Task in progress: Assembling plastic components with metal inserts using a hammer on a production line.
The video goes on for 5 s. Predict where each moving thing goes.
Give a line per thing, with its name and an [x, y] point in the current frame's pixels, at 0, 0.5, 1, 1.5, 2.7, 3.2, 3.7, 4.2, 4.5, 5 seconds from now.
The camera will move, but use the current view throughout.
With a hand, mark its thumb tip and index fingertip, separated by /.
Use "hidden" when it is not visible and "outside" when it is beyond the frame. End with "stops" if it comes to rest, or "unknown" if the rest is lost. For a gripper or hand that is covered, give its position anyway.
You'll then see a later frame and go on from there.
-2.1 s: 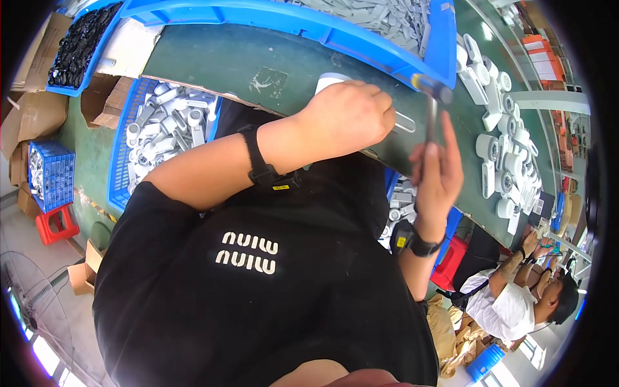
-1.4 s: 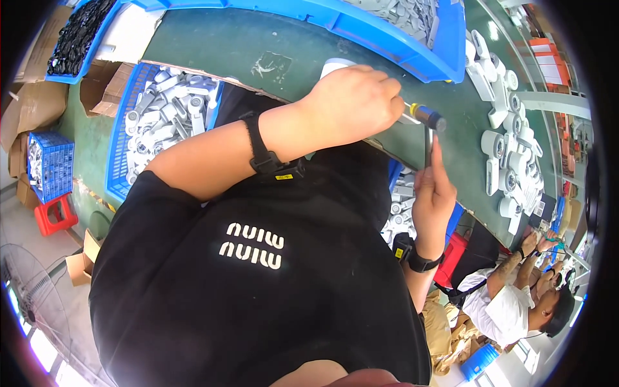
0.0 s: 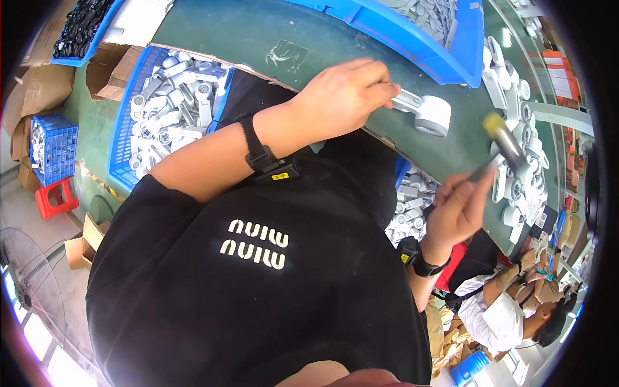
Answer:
small hammer with yellow and black head: [491, 164] [459, 142] [491, 169] [429, 123] [498, 175] [481, 157] [447, 125] [452, 140] [445, 148] [491, 157]
white plastic handheld fan housing: [499, 165] [499, 165] [499, 165] [499, 165] [499, 156] [459, 144] [414, 104] [409, 103] [403, 117] [438, 117]
flat gray insert strip: hidden hidden hidden hidden hidden hidden hidden hidden outside [436, 143]
left hand: [381, 100]/[389, 94] [384, 102]/[390, 92] [390, 103]/[396, 79] [382, 100]/[392, 66] [140, 99]/[144, 100] [192, 96]/[196, 95] [313, 67]/[319, 64] [364, 5]/outside [371, 5]/outside [444, 157]/[446, 146]
right hand: [444, 168]/[455, 139] [438, 172]/[445, 143] [445, 175]/[460, 144] [428, 156]/[435, 124] [493, 181]/[506, 183] [472, 170]/[472, 162] [443, 132]/[447, 122] [422, 158]/[437, 139] [426, 157]/[434, 141] [461, 160]/[459, 135]

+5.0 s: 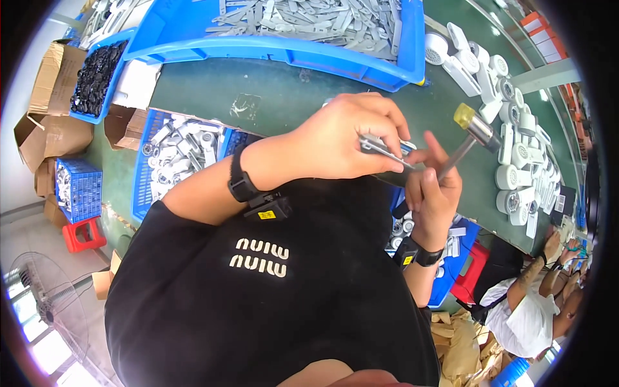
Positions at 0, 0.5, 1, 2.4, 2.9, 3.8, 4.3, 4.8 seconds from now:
small hammer with yellow and black head: [460, 152] [455, 143] [449, 116] [421, 106] [405, 103] [456, 178] [421, 156] [429, 173]
white plastic handheld fan housing: [372, 128] [378, 137] [366, 122] [356, 114] [350, 112] [349, 115] [346, 114] [354, 123]
flat gray insert strip: [389, 154] [398, 152] [387, 125] [371, 120] [376, 126] [380, 129] [378, 129] [344, 128]
left hand: [394, 165]/[391, 153] [386, 152]/[388, 131] [358, 137]/[364, 110] [355, 127]/[346, 114] [359, 130]/[360, 120] [360, 131]/[358, 127] [362, 127]/[361, 121] [335, 140]/[352, 135]
right hand: [426, 164]/[422, 138] [421, 153]/[419, 151] [421, 131]/[418, 133] [397, 124]/[400, 119] [389, 122]/[391, 124] [428, 198]/[452, 168] [414, 186]/[427, 157] [417, 195]/[432, 171]

